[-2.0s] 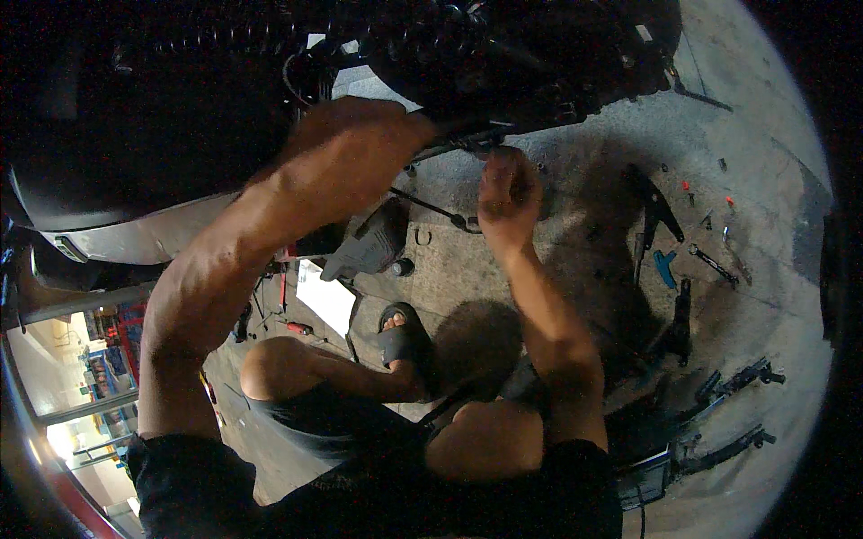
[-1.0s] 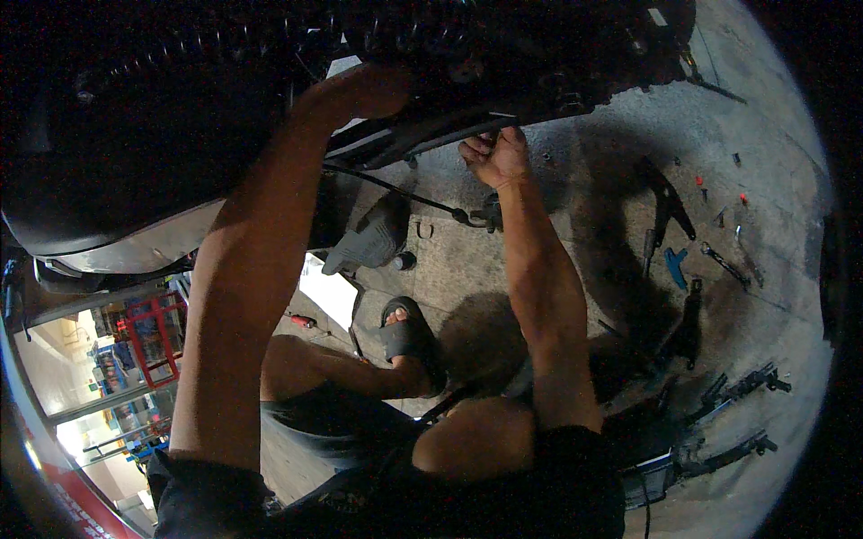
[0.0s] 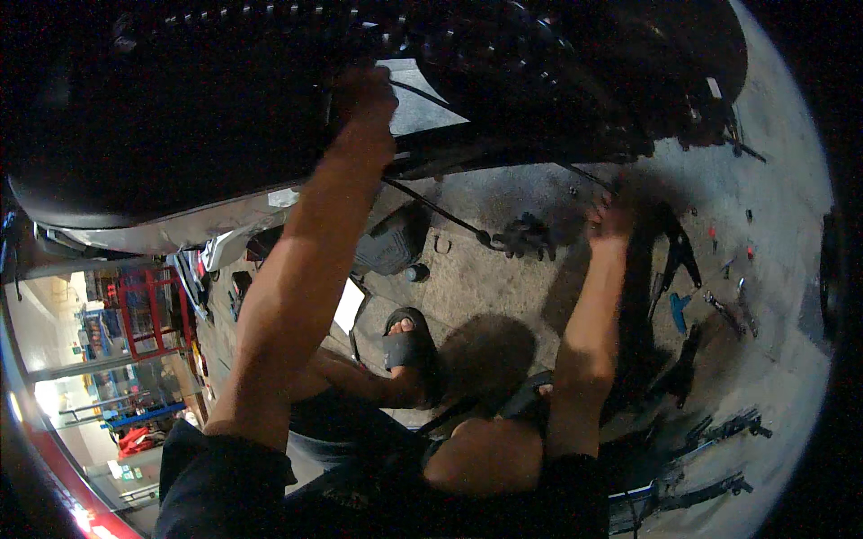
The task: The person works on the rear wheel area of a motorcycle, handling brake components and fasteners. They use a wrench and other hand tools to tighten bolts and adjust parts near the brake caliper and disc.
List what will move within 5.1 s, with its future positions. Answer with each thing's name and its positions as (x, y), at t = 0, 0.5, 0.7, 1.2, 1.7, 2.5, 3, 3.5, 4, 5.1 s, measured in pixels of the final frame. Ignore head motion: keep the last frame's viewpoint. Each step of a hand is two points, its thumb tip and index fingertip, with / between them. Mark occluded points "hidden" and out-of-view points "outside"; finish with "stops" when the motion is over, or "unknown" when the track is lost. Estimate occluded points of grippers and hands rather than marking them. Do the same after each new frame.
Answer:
black brake hose with banjo fitting: (573, 170) (628, 175) (634, 170) (656, 159) (660, 161) (668, 150) (674, 163) (675, 165) (676, 156) (668, 154)
left hand: (381, 89)/(385, 71) (409, 135)/(415, 112) (398, 125)/(403, 105) (400, 122)/(391, 105) (405, 128)/(416, 106) (365, 118)/(384, 89) (510, 248)/(517, 224) (631, 236)/(627, 213) (672, 160)/(681, 171) (681, 167)/(689, 176)
right hand: (621, 185)/(611, 185) (702, 192)/(696, 189) (707, 178)/(707, 167) (712, 164)/(713, 157) (719, 158)/(725, 149) (721, 153)/(721, 146) (723, 165)/(720, 163) (709, 171)/(714, 170) (703, 166)/(700, 155) (709, 218)/(715, 212)

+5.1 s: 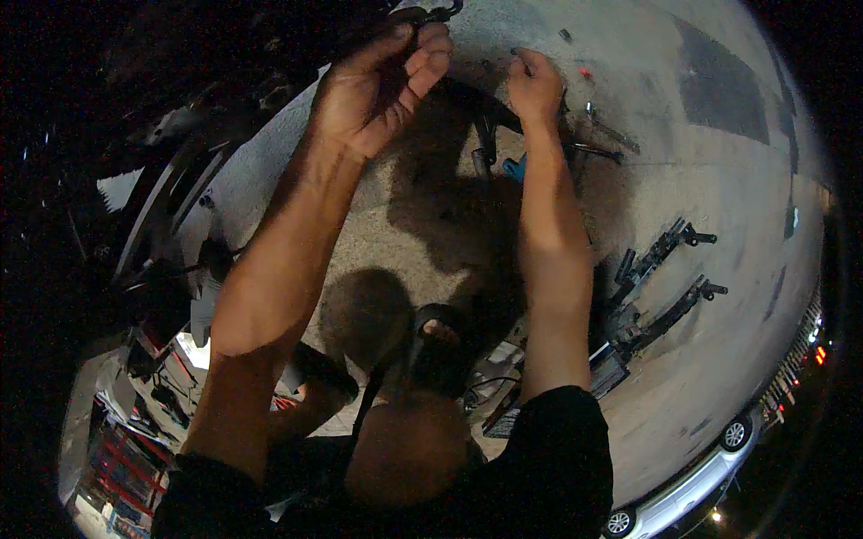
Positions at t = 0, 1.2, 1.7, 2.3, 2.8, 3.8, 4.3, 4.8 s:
black brake hose with banjo fitting: (378, 30) (388, 80) (381, 72) (378, 57) (371, 64) (360, 68) (355, 74) (352, 74)
small brass banjo bolt: (515, 53) hidden hidden hidden (503, 77) (465, 75) (465, 78) (466, 90)
left hand: (403, 34)/(426, 36) (454, 61)/(467, 62) (470, 69)/(470, 55) (469, 68)/(473, 82) (452, 58)/(456, 46) (441, 61)/(448, 44) (446, 56)/(450, 49) (435, 44)/(447, 51)
right hand: (511, 61)/(516, 51) (516, 84)/(508, 89) (491, 80)/(488, 85) (515, 86)/(506, 76) (510, 90)/(511, 68) (466, 87)/(477, 61) (462, 87)/(471, 69) (469, 96)/(470, 68)

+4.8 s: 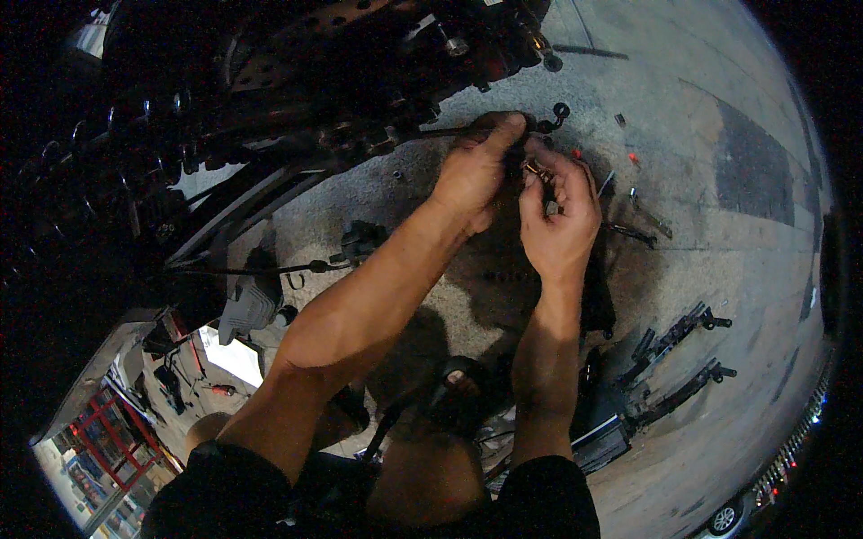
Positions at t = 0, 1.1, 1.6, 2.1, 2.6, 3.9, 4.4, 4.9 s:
black brake hose with banjo fitting: (438, 133) (439, 134) (449, 124) (474, 98) (481, 100) hidden hidden hidden
small brass banjo bolt: (535, 170) (578, 194) (579, 168) (578, 142) (576, 114) hidden hidden hidden
left hand: (516, 121)/(524, 129) (521, 122)/(525, 143) (428, 192)/(424, 166) (297, 189)/(307, 182) (317, 191)/(318, 181) (283, 175)/(289, 174) (294, 163)/(303, 159) (304, 168)/(320, 154)
right hand: (537, 175)/(543, 150) (589, 170)/(575, 162) (528, 100)/(533, 88) (532, 88)/(530, 75) (544, 82)/(556, 72) unknown

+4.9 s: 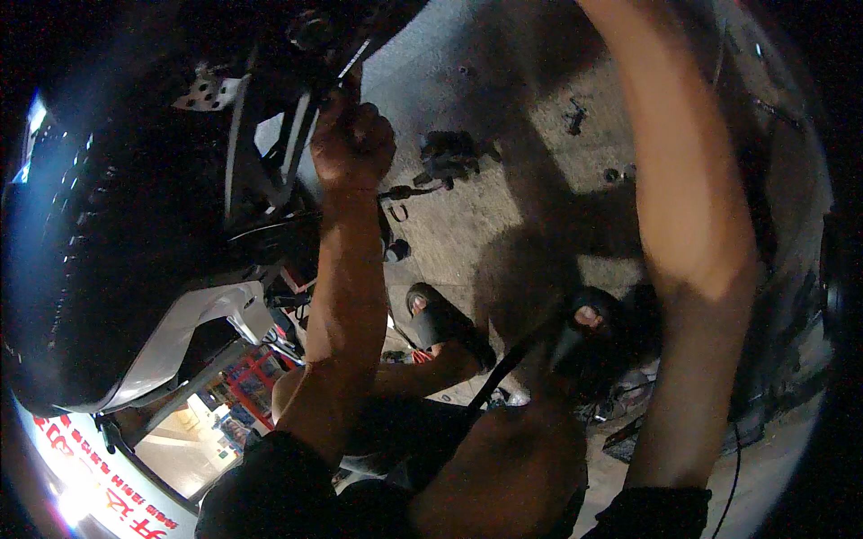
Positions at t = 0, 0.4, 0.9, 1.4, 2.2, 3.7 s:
left hand: (328, 98)/(344, 78) (343, 107)/(351, 87) (339, 134)/(331, 119) (321, 139)/(331, 123) (314, 135)/(334, 115) (345, 113)/(350, 90)

